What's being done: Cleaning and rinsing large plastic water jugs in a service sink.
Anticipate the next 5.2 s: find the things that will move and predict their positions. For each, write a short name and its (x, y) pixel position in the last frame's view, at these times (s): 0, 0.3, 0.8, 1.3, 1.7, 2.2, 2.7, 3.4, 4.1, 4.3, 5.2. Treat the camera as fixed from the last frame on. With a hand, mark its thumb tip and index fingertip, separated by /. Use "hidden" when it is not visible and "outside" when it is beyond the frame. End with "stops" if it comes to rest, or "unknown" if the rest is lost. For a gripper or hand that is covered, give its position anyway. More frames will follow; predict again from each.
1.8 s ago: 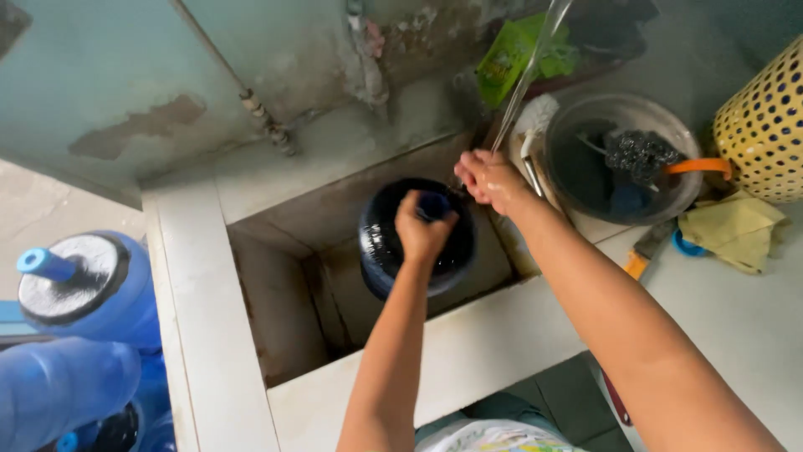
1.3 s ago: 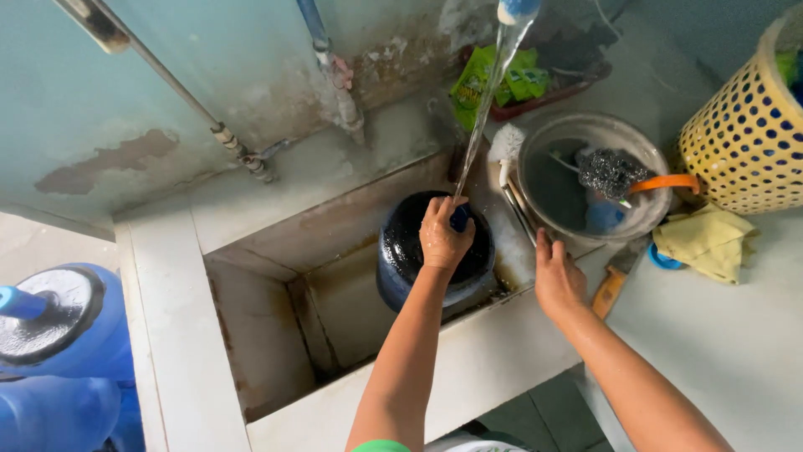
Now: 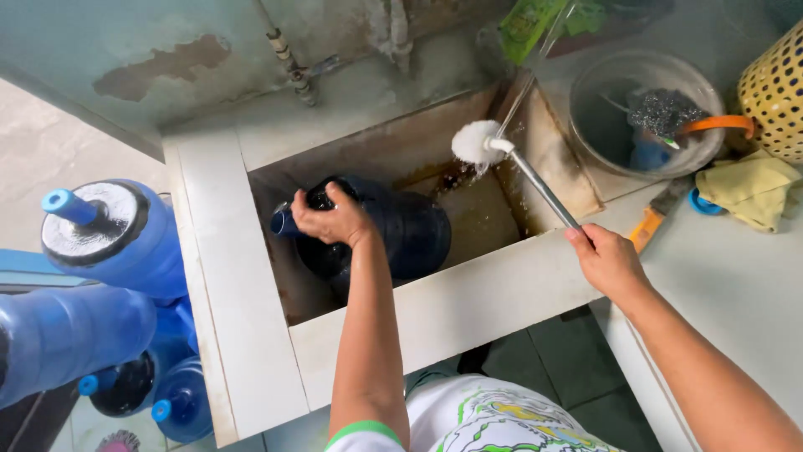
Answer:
large blue water jug with black shoulder: (374, 234) (377, 226) (466, 201) (480, 206) (416, 239) (396, 251) (394, 257) (406, 254) (416, 264) (407, 262) (293, 224)
long-handled white bottle brush: (565, 216) (576, 221) (634, 244) (720, 264) (643, 281) (626, 281) (613, 272) (503, 249) (503, 280) (511, 273) (539, 235)
left hand: (331, 186)/(302, 195) (310, 187)/(291, 224) (522, 190)/(517, 160) (527, 197)/(517, 159) (501, 241)/(505, 216) (501, 251)/(498, 231) (495, 253)/(493, 231) (492, 261)/(496, 243) (500, 296)/(513, 268) (491, 290)/(505, 263) (478, 249)/(490, 233)
right hand: (567, 236)/(579, 247) (576, 240)/(584, 251) (648, 268)/(630, 280) (753, 304)/(728, 322) (680, 303)/(680, 328) (613, 271)/(637, 307) (593, 257)/(626, 282) (543, 262)/(528, 239) (514, 289)/(536, 283) (523, 291)/(541, 281) (566, 257)/(586, 252)

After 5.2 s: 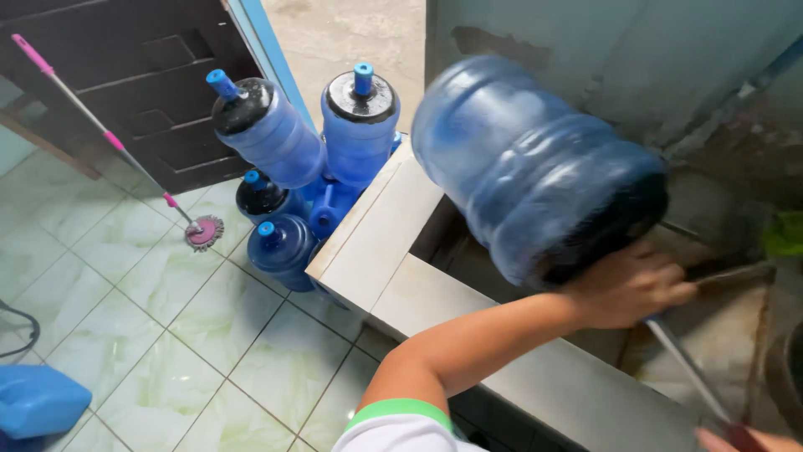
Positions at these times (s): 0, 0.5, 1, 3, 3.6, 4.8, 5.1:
large blue water jug with black shoulder: (537, 173) (494, 150) (456, 131) (464, 164) (487, 166) (452, 149) (452, 134)
long-handled white bottle brush: (678, 354) (560, 316) (554, 305) (546, 331) (576, 319) (588, 289) (559, 290)
left hand: (652, 297)/(678, 291) (566, 275)/(584, 270) (552, 236)/(551, 217) (531, 240)/(529, 248) (550, 241)/(549, 250) (529, 207)/(526, 216) (524, 189)/(531, 201)
right hand: (689, 393)/(711, 407) (567, 347)/(591, 371) (599, 384)/(608, 381) (564, 386)/(575, 388) (610, 375)/(621, 372) (673, 378)/(672, 367) (609, 391)/(613, 392)

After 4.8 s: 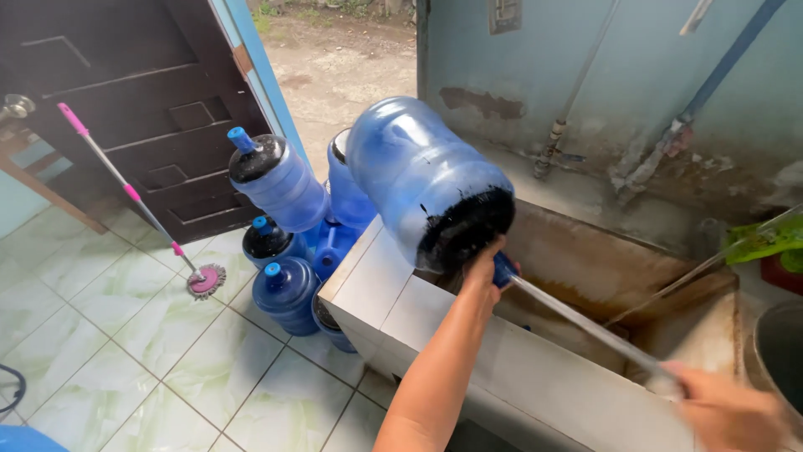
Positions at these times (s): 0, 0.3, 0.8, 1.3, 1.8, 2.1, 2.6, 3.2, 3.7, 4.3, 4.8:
large blue water jug with black shoulder: (429, 186) (428, 173) (424, 174) (424, 180) (413, 197) (486, 199) (650, 266) (639, 289) (653, 281) (640, 237) (569, 180)
long-handled white bottle brush: (571, 316) (545, 322) (534, 324) (557, 355) (593, 401) outside outside stops
left hand: (501, 233)/(500, 242) (496, 217)/(503, 228) (485, 215)/(487, 227) (498, 231)/(500, 244) (502, 205)/(506, 214) (562, 195)/(567, 205) (702, 221)/(746, 233) (654, 280)/(689, 301) (693, 279)/(699, 250) (597, 188)/(592, 186) (437, 150)/(455, 152)
right hand: (653, 386)/(651, 376) (601, 414)/(606, 416) (588, 411)/(603, 429) unknown

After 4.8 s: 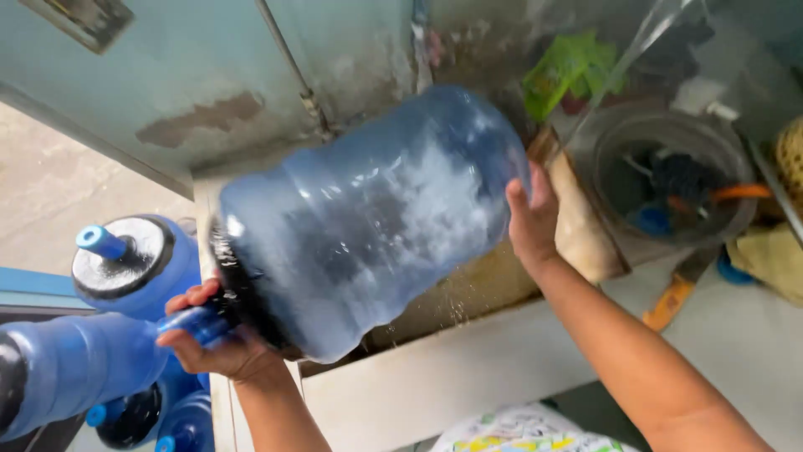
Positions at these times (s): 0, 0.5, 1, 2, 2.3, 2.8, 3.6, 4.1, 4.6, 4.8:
large blue water jug with black shoulder: (370, 226) (418, 248) (430, 185) (437, 155) (468, 177) (518, 252) (532, 252) (517, 234) (511, 231) (511, 232)
left hand: (170, 324)/(201, 294) (243, 269)/(268, 264) (334, 256)/(358, 256) (358, 221)/(371, 207) (326, 214)/(338, 204) (558, 195)/(539, 181) (554, 182)/(560, 200) (551, 164)/(559, 183) (559, 167)/(560, 186) (559, 168)/(560, 186)
right hand: (501, 180)/(498, 170) (518, 190)/(528, 204) (439, 203)/(481, 142) (378, 222)/(418, 133) (567, 192)/(583, 168) (569, 237)/(571, 236) (563, 261)/(580, 241) (556, 246)/(571, 225) stops

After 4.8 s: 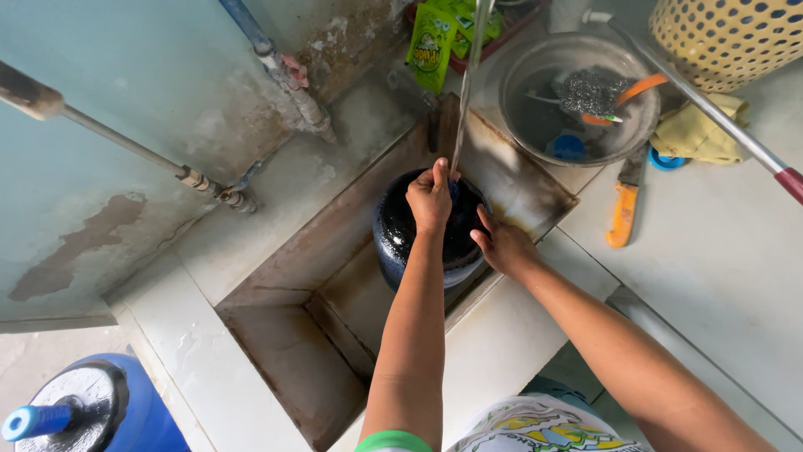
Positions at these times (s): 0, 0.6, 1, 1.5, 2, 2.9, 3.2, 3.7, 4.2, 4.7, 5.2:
large blue water jug with black shoulder: (429, 234) (424, 231) (423, 230) (425, 228) (425, 230) (335, 256) (268, 271) (309, 273) (380, 240) (438, 197) (478, 196)
left hand: (443, 159)/(453, 173) (439, 160)/(448, 174) (437, 158)/(447, 172) (438, 159)/(448, 173) (437, 159)/(449, 174) (138, 395)/(146, 362) outside/(89, 437) outside/(135, 420) (298, 330)/(322, 312) (376, 273)/(381, 268) (396, 248)/(399, 243)
right hand: (475, 232)/(482, 205) (472, 232)/(479, 205) (470, 231)/(478, 205) (471, 233)/(479, 206) (470, 233)/(478, 205) (472, 178)/(462, 157) (422, 168)/(409, 164) (452, 184)/(444, 180) (427, 244)/(442, 203) (449, 280)/(469, 229) (535, 188)/(536, 158)

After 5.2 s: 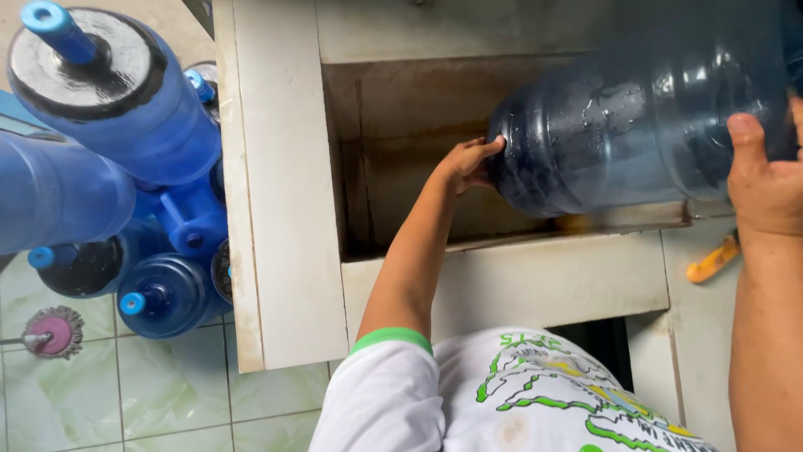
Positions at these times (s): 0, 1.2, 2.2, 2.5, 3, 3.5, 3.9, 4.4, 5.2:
large blue water jug with black shoulder: (640, 126) (526, 141) (454, 83) (456, 84) (474, 96) (492, 110) (477, 104) (500, 97) (481, 98)
left hand: (501, 137)/(492, 138) (503, 116)/(489, 90) (439, 106)/(447, 78) (444, 106)/(451, 78) (432, 107)/(431, 63) (427, 111)/(426, 79) (424, 97)/(406, 71) (436, 97)/(417, 67) (435, 91)/(430, 60)
right hand: (735, 142)/(760, 113) (529, 194)/(533, 145) (490, 147)/(470, 109) (490, 148)/(476, 105) (445, 156)/(457, 109) (462, 167)/(469, 104) (470, 172)/(466, 102) (459, 147)/(491, 85) (448, 121)/(462, 74)

